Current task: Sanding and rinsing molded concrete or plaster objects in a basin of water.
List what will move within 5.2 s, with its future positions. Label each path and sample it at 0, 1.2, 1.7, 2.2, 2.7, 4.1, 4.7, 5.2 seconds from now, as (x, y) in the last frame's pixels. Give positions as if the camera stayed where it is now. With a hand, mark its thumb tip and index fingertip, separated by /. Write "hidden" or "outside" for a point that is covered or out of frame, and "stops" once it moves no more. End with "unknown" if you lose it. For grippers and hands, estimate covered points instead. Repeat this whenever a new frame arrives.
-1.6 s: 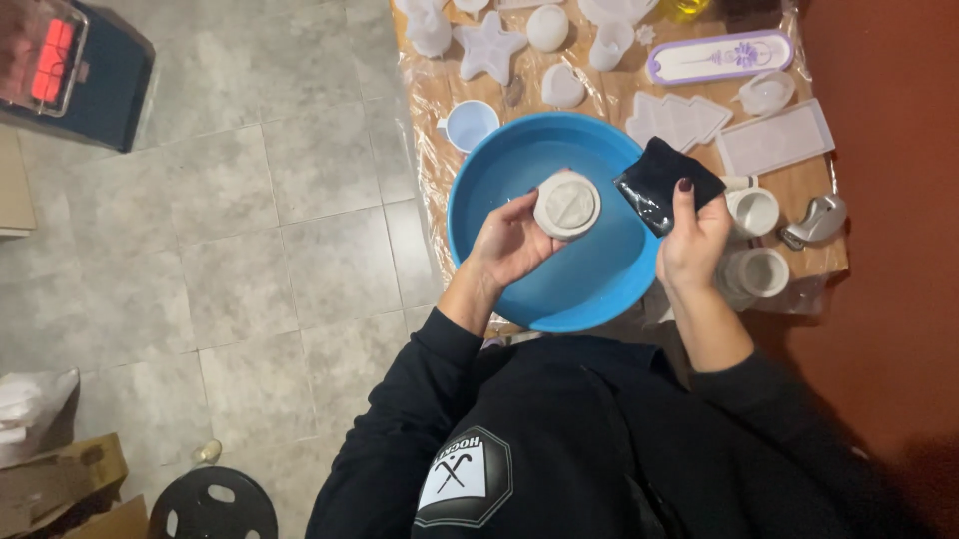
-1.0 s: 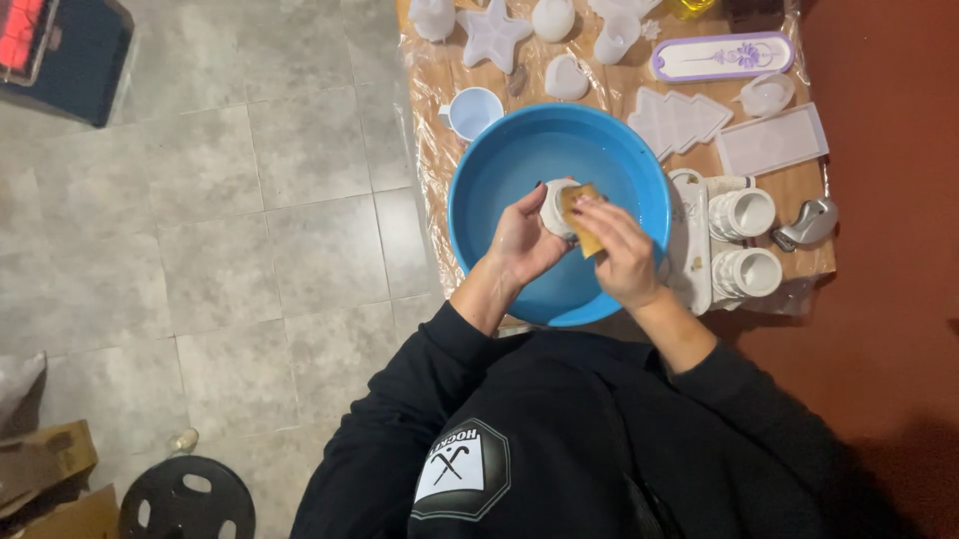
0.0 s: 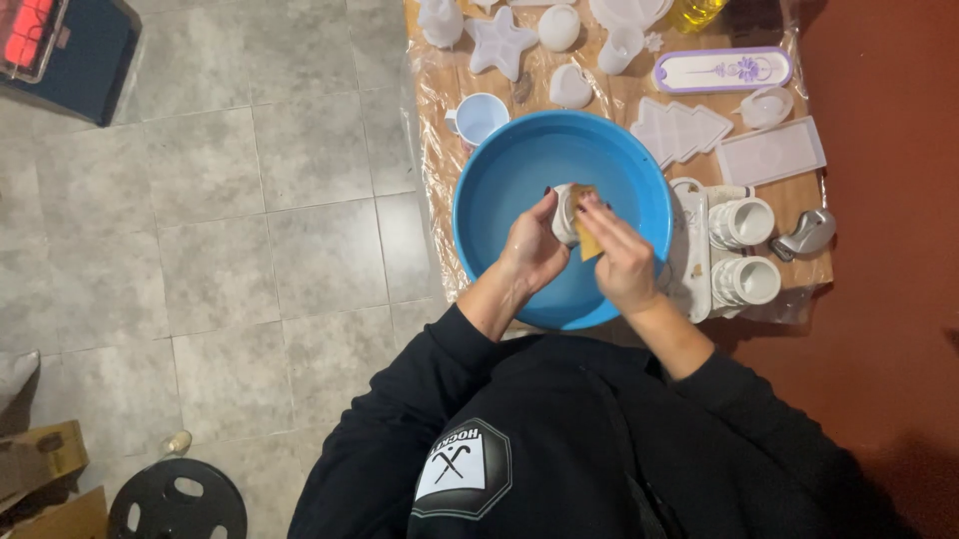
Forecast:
round white plaster piece: (566, 214) (569, 200) (577, 197) (568, 193) (557, 178) (564, 201) (566, 188) (578, 193)
black sandpaper with tan backing: (586, 220) (629, 197) (619, 187) (627, 179) (579, 194) (585, 225) (581, 233) (594, 229)
left hand: (550, 190)/(581, 186) (538, 178)/(568, 171) (555, 184)/(570, 161) (539, 171)/(566, 153) (567, 174)/(557, 147) (549, 182)/(576, 170) (554, 181)/(569, 159) (568, 193)/(580, 164)
right hand: (601, 237)/(578, 214) (648, 196)/(640, 185) (639, 196)/(631, 176) (650, 173)/(671, 165) (582, 225)/(583, 197) (608, 250)/(581, 202) (603, 250)/(582, 202) (616, 248)/(600, 196)

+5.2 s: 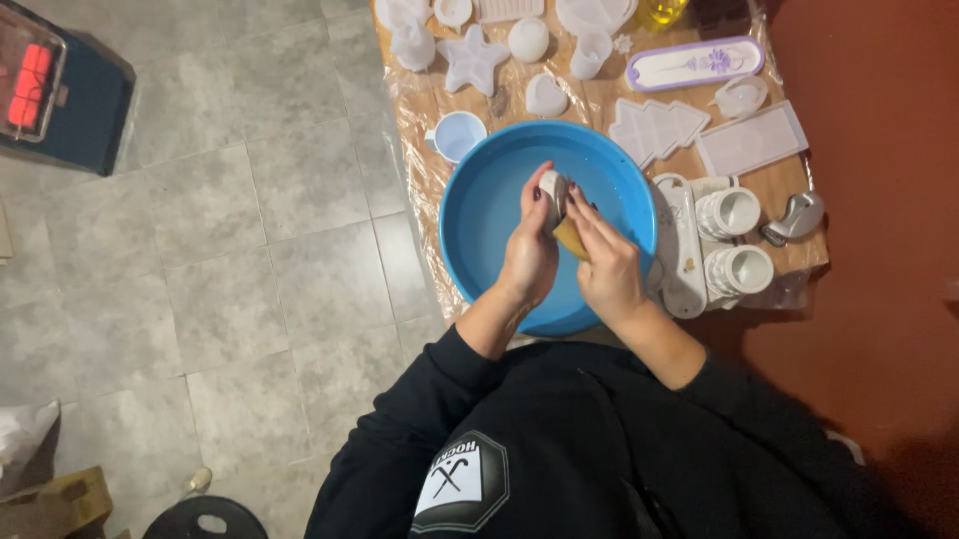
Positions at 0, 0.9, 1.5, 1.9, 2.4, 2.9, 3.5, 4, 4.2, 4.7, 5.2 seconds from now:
round white plaster piece: (551, 195) (556, 195) (560, 198) (562, 191) (565, 199) (562, 203) (560, 209) (565, 211) (559, 207) (559, 216) (566, 218)
black sandpaper with tan backing: (569, 229) (574, 230) (584, 236) (581, 234) (578, 246) (575, 251) (585, 244) (589, 260) (585, 231) (585, 246) (668, 210)
left hand: (541, 196)/(550, 165) (542, 195)/(556, 164) (549, 197)/(561, 165) (551, 197)/(568, 164) (549, 195)/(575, 170) (546, 198)/(567, 177) (547, 199)/(572, 179) (540, 193)/(569, 174) (543, 196)/(576, 178) (540, 198)/(576, 182) (531, 202)/(582, 193)
right hand: (594, 245)/(571, 196) (592, 247)/(573, 196) (600, 243)/(579, 196) (599, 250)/(580, 200) (600, 260)/(573, 218) (599, 259)/(572, 224) (605, 262)/(574, 214) (608, 277)/(581, 229) (605, 255)/(576, 205) (608, 263)/(579, 224) (671, 213)/(669, 192)

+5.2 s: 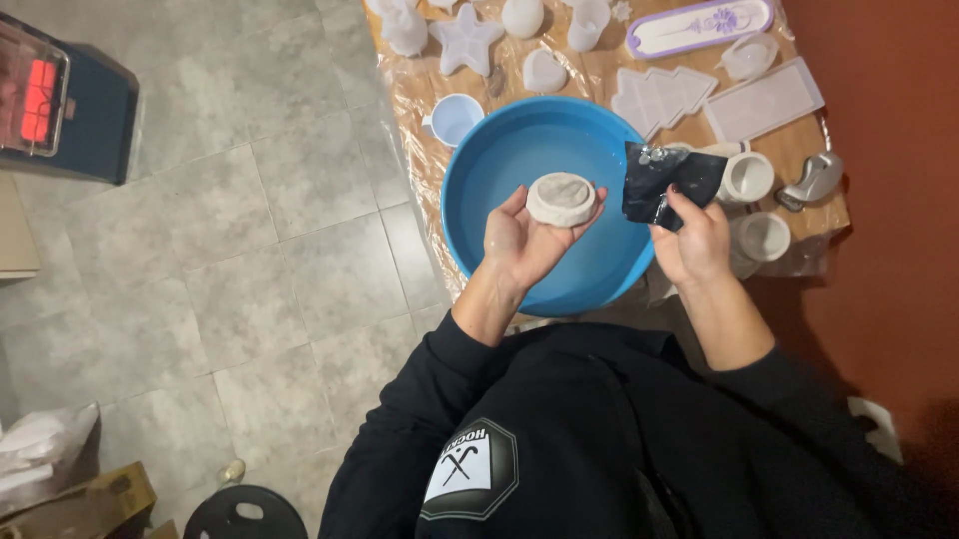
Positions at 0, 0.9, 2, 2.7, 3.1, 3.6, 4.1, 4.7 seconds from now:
round white plaster piece: (562, 199) (566, 201) (555, 188) (561, 205) (559, 203) (562, 179) (550, 168) (556, 173)
black sandpaper with tan backing: (668, 184) (666, 190) (573, 232) (596, 225) (596, 231) (586, 212) (577, 223) (580, 209)
left hand: (525, 184)/(577, 172) (535, 181)/(581, 163) (533, 178)/(566, 164) (539, 183)/(576, 166) (538, 184)/(562, 164) (561, 190)/(553, 157) (542, 182)/(541, 143) (553, 185)/(546, 148)
right hand: (672, 188)/(669, 166) (668, 194)/(669, 173) (594, 255)/(564, 212) (618, 237)/(584, 199) (612, 240)/(585, 206) (593, 224)/(585, 190) (587, 241)/(576, 197) (586, 223)/(579, 188)

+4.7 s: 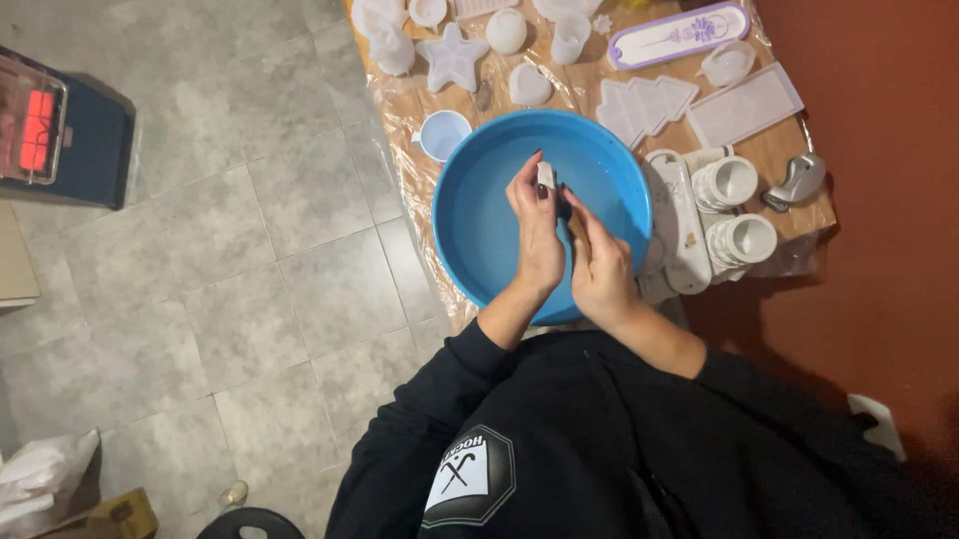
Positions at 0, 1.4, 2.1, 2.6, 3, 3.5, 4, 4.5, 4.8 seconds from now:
black sandpaper with tan backing: (571, 214) (567, 224) (568, 211) (569, 224) (574, 213) (571, 210) (566, 219) (565, 241) (571, 217)
right hand: (577, 227)/(570, 193) (575, 234)/(568, 198) (579, 229)/(574, 193) (584, 245)/(574, 201) (584, 225)/(579, 188) (583, 231)/(578, 188) (577, 237)/(570, 192) (574, 253)/(567, 213) (583, 233)/(581, 200)

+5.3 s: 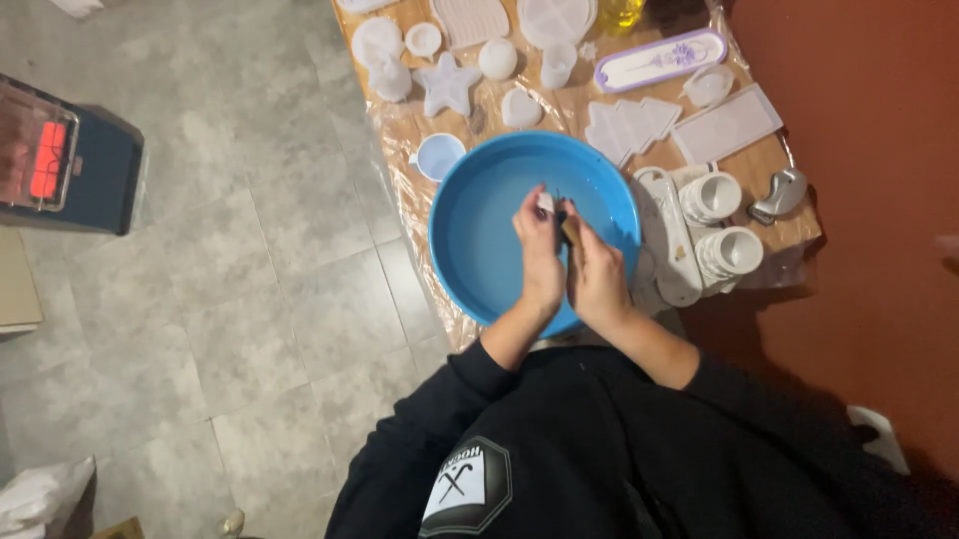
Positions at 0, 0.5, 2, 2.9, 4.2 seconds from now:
round white plaster piece: (545, 205) (547, 204) (533, 203) (530, 222) (529, 225)
black sandpaper with tan backing: (568, 228) (567, 228) (647, 226) (620, 217) (548, 222)
left hand: (544, 216)/(539, 189) (544, 215)/(540, 189) (542, 226)/(552, 198) (518, 198)/(536, 194) (505, 207)/(527, 198)
right hand: (574, 239)/(569, 206) (575, 244)/(570, 208) (653, 232)/(648, 224) (627, 222)/(625, 208) (564, 251)/(550, 221)

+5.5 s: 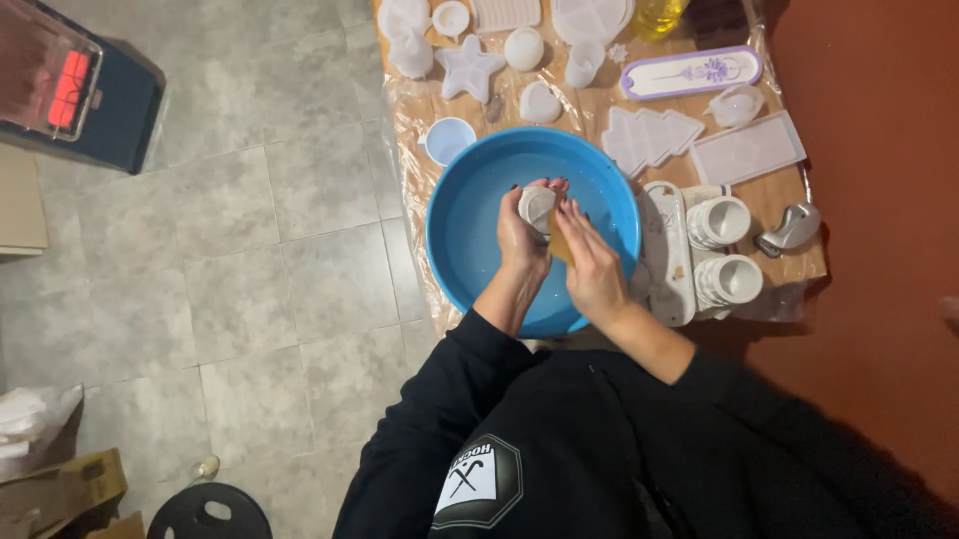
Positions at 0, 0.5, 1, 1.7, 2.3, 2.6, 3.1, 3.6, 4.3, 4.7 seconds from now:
round white plaster piece: (538, 208) (534, 202) (534, 190) (543, 199) (542, 193) (546, 195) (548, 202) (553, 202) (557, 192) (560, 197)
black sandpaper with tan backing: (560, 235) (554, 223) (547, 233) (559, 212) (554, 222) (554, 230) (564, 224) (576, 227) (562, 233) (575, 243)
left hand: (517, 189)/(546, 182) (515, 183)/(545, 178) (511, 165)/(542, 159) (528, 178)/(563, 174) (528, 174)/(564, 172) (522, 171)/(564, 172) (539, 177)/(577, 182) (540, 175)/(575, 174) stops
right hand: (578, 252)/(562, 211) (568, 247)/(557, 206) (569, 253)/(555, 209) (571, 243)/(565, 196) (567, 250)/(559, 206) (572, 252)/(552, 212) (583, 241)/(560, 200) stops

